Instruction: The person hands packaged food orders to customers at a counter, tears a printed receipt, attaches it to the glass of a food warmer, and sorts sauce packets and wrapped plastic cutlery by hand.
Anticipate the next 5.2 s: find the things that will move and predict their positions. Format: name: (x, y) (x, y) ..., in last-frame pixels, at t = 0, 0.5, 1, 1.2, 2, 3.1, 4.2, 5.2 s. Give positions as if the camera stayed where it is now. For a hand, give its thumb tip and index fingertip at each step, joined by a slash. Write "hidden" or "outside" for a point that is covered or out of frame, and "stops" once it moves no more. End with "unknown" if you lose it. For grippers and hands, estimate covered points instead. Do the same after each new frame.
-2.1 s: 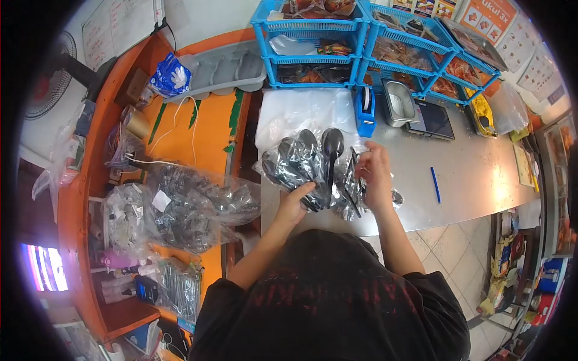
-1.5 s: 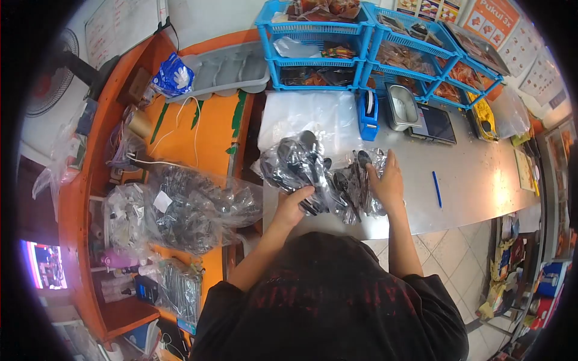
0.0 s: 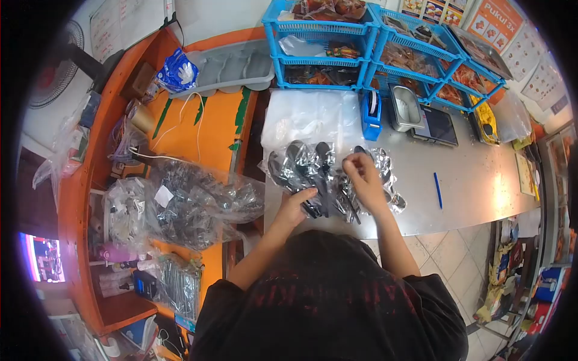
bunch of wrapped black plastic spoons: (303, 173) (297, 172) (292, 171) (295, 172) (294, 170) (306, 169) (284, 167) (295, 167)
wrapped black plastic spoon: hidden (321, 165) (364, 158) (363, 167) hidden hidden hidden hidden
wrapped black plastic spoon: hidden hidden (331, 160) (335, 161) (377, 167) hidden hidden hidden
wrapped black plastic spoon: hidden hidden hidden hidden hidden (333, 169) (378, 161) hidden
left hand: (311, 191)/(313, 176) (304, 190)/(310, 175) (303, 192)/(309, 177) (308, 192)/(310, 177) (310, 191)/(312, 177) (321, 192)/(314, 172) (306, 181)/(298, 168) (312, 184)/(305, 168)
right hand: (350, 163)/(353, 161) (336, 171)/(332, 172) (372, 157)/(365, 162) (372, 161)/(384, 155) (386, 158)/(383, 157) (343, 169)/(342, 164) (383, 154)/(376, 150) (379, 155)/(368, 159)

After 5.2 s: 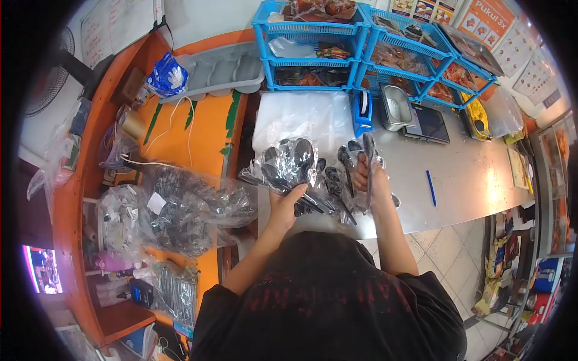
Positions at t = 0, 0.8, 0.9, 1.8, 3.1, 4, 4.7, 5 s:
bunch of wrapped black plastic spoons: (287, 170) (289, 173) (293, 175) (294, 171) (300, 174) (295, 172) (296, 176) (280, 175)
wrapped black plastic spoon: hidden (332, 160) (349, 163) hidden hidden hidden hidden hidden
wrapped black plastic spoon: hidden hidden hidden hidden hidden (325, 164) (326, 168) (364, 161)
left hand: (305, 187)/(298, 171) (310, 192)/(304, 176) (313, 197)/(307, 183) (301, 184)/(301, 170) (315, 198)/(312, 179) (310, 191)/(306, 178) (314, 194)/(308, 178) (297, 188)/(299, 176)
right hand: (371, 156)/(361, 160) (341, 162)/(340, 160) (347, 161)/(345, 160) (327, 170)/(328, 168) (328, 173)/(329, 174) (361, 155)/(362, 149) (327, 171)/(324, 165) (363, 154)/(370, 143)

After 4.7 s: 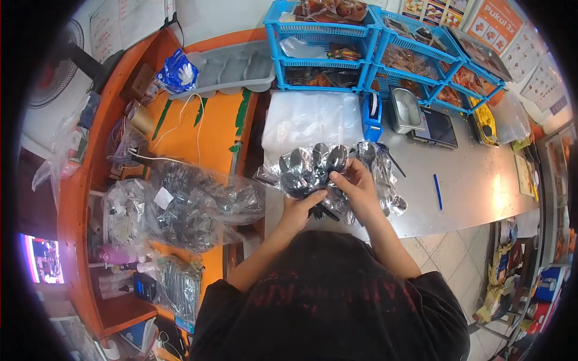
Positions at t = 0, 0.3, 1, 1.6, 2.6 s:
bunch of wrapped black plastic spoons: (305, 175) (289, 174) (299, 178) (305, 176) (309, 179)
wrapped black plastic spoon: (335, 168) (373, 162) hidden hidden hidden
left hand: (323, 194)/(317, 178) (306, 187)/(309, 175) (313, 189)/(316, 177) (324, 184)/(321, 175) (326, 190)/(322, 178)
right hand: (336, 171)/(334, 165) (372, 156)/(379, 144) (365, 160)/(386, 145) (340, 166)/(332, 167) (333, 175)/(338, 161)

